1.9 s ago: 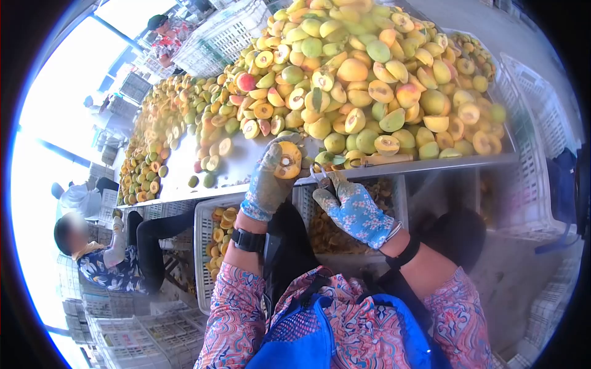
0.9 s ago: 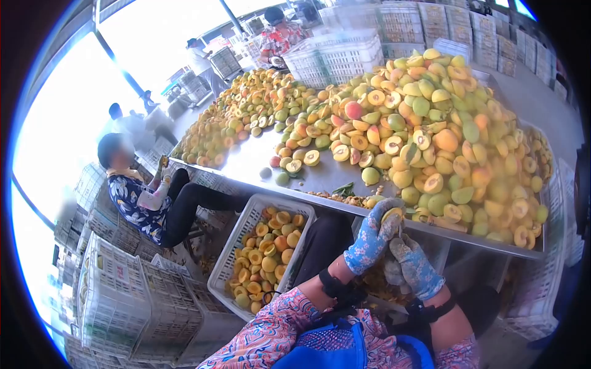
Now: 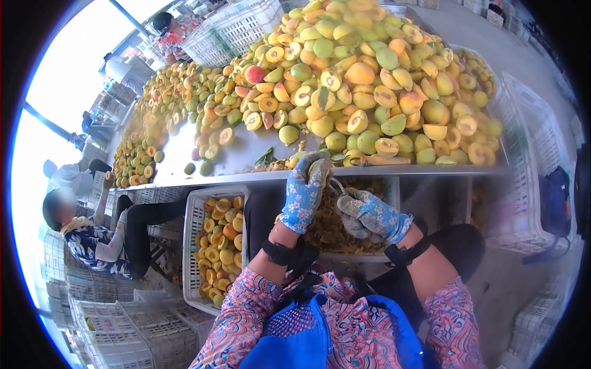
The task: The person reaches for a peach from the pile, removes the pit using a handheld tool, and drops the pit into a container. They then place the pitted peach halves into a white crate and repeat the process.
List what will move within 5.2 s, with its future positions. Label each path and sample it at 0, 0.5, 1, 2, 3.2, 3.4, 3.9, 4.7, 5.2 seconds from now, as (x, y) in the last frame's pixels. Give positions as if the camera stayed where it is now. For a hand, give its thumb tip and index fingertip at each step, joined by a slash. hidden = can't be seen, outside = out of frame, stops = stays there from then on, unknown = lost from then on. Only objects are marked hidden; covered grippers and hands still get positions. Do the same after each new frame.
metal pitting tool: (336, 186) (331, 203) (321, 176) (309, 181) (316, 182) (346, 212) (326, 200) (280, 174) (315, 163)
yellow-green peach half: (289, 135) (289, 135) (285, 130) (299, 167) (311, 170) (282, 175) hidden hidden hidden
yellow peach half: (253, 121) (253, 121) (253, 121) (253, 121) (253, 121) (253, 121) (253, 121) (272, 170) (285, 169)
left hand: (323, 164)/(326, 157) (224, 203)/(219, 192) (290, 122)/(287, 123) (284, 155)/(299, 149) (290, 148)/(314, 151) (270, 152)/(287, 156) (247, 126)/(243, 115) (265, 157)/(273, 154) (291, 164)/(290, 156)
right hand: (338, 200)/(338, 209) (334, 215)/(342, 204) (323, 193)/(329, 185) (299, 192)/(308, 183) (319, 197)/(319, 205) (346, 218)/(354, 207) (324, 211)/(332, 199) (278, 193)/(291, 180) (304, 176)/(304, 170)

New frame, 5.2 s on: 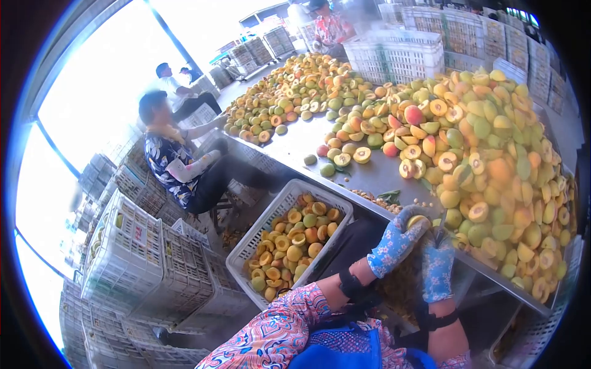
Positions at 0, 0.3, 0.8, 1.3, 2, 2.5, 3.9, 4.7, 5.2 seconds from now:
metal pitting tool: (438, 231) (439, 229) (419, 239) (412, 243) (408, 243) (411, 244) (418, 253) (421, 267) (415, 232)
yellow peach half: (417, 223) (417, 226) (418, 228) (422, 234) (421, 237) (425, 235) (425, 242) hidden hidden
left hand: (426, 223)/(427, 214) (424, 228)/(425, 216) (417, 222)/(419, 217) (414, 219)/(423, 217) (413, 223)/(421, 219) (419, 226)/(425, 220) (419, 235)/(427, 227) (318, 218)/(318, 210) (368, 160)/(375, 148)
right hand: (424, 236)/(425, 231) (424, 235)/(422, 233) (416, 246)/(421, 240) (405, 257)/(418, 253) (402, 258)/(407, 256) (405, 257)/(409, 248) (405, 262)/(409, 269) (420, 279)/(429, 275) (411, 247)/(415, 237)

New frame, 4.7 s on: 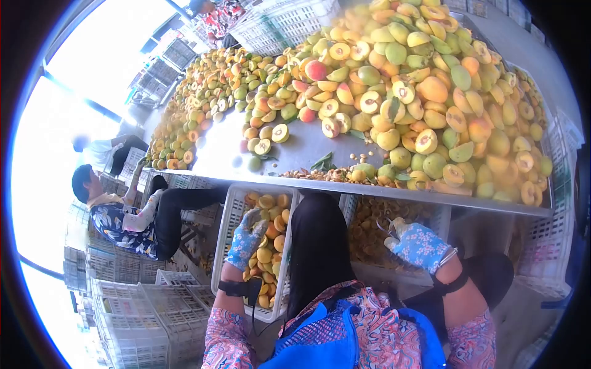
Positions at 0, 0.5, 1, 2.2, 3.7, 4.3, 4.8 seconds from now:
metal pitting tool: (385, 226) (360, 195) (344, 187) (361, 214) (389, 228) (371, 215) (358, 214)
yellow peach half: (280, 133) (288, 133) (335, 177) (363, 197) hidden hidden hidden
left hand: (261, 220)/(258, 211) (289, 137)/(291, 121) (329, 161)/(335, 160) (350, 181)/(363, 180) (263, 220)/(266, 215) (276, 97)/(266, 91) (301, 98)/(306, 88)
right hand: (388, 240)/(398, 230) (361, 213)/(364, 199) (340, 208)/(353, 195) (354, 215)/(353, 204) (392, 243)/(400, 233) (369, 228)/(373, 210) (351, 223)/(350, 200)

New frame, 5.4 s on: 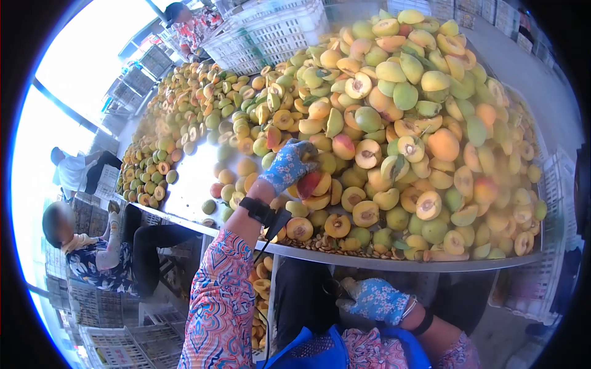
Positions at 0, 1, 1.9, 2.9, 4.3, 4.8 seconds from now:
metal pitting tool: (334, 288) (360, 287) (358, 302) hidden hidden hidden
orange peach half: (337, 225) (346, 263) (351, 261) (396, 272) hidden hidden
red-skinned peach: (310, 184) (335, 229) hidden hidden hidden hidden
left hand: (316, 167)/(315, 152) (348, 285)/(352, 267) (347, 286)/(353, 264) (397, 303)/(401, 287) (243, 303)/(241, 294) (276, 254)/(267, 235)
right hand: (339, 306)/(346, 291) (355, 310)/(370, 291) (345, 314)/(348, 322) (404, 318)/(390, 333) (381, 325)/(383, 307) (368, 325)/(369, 310)

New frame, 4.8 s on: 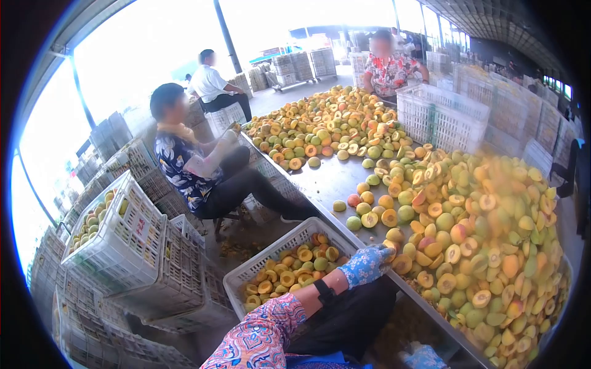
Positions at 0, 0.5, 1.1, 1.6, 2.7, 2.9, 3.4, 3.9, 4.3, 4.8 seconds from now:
yellow peach half: (402, 264) hidden hidden (394, 246) hidden hidden (404, 270) (389, 262) stops
left hand: (390, 266)/(393, 251) (411, 269)/(421, 249) (404, 263)/(412, 238) (390, 239)/(395, 227) (435, 295)/(443, 275) (438, 297)/(442, 281) (410, 261)/(414, 260) (393, 249)/(396, 247) stops
right hand: (400, 355)/(403, 347) (401, 353)/(411, 347) (409, 343)/(412, 334) (414, 330)/(415, 320) (440, 305)/(442, 298) (439, 308)/(444, 299) (431, 311)/(436, 309) (452, 296)/(452, 297) (435, 313)/(435, 312) (414, 337)/(417, 331)

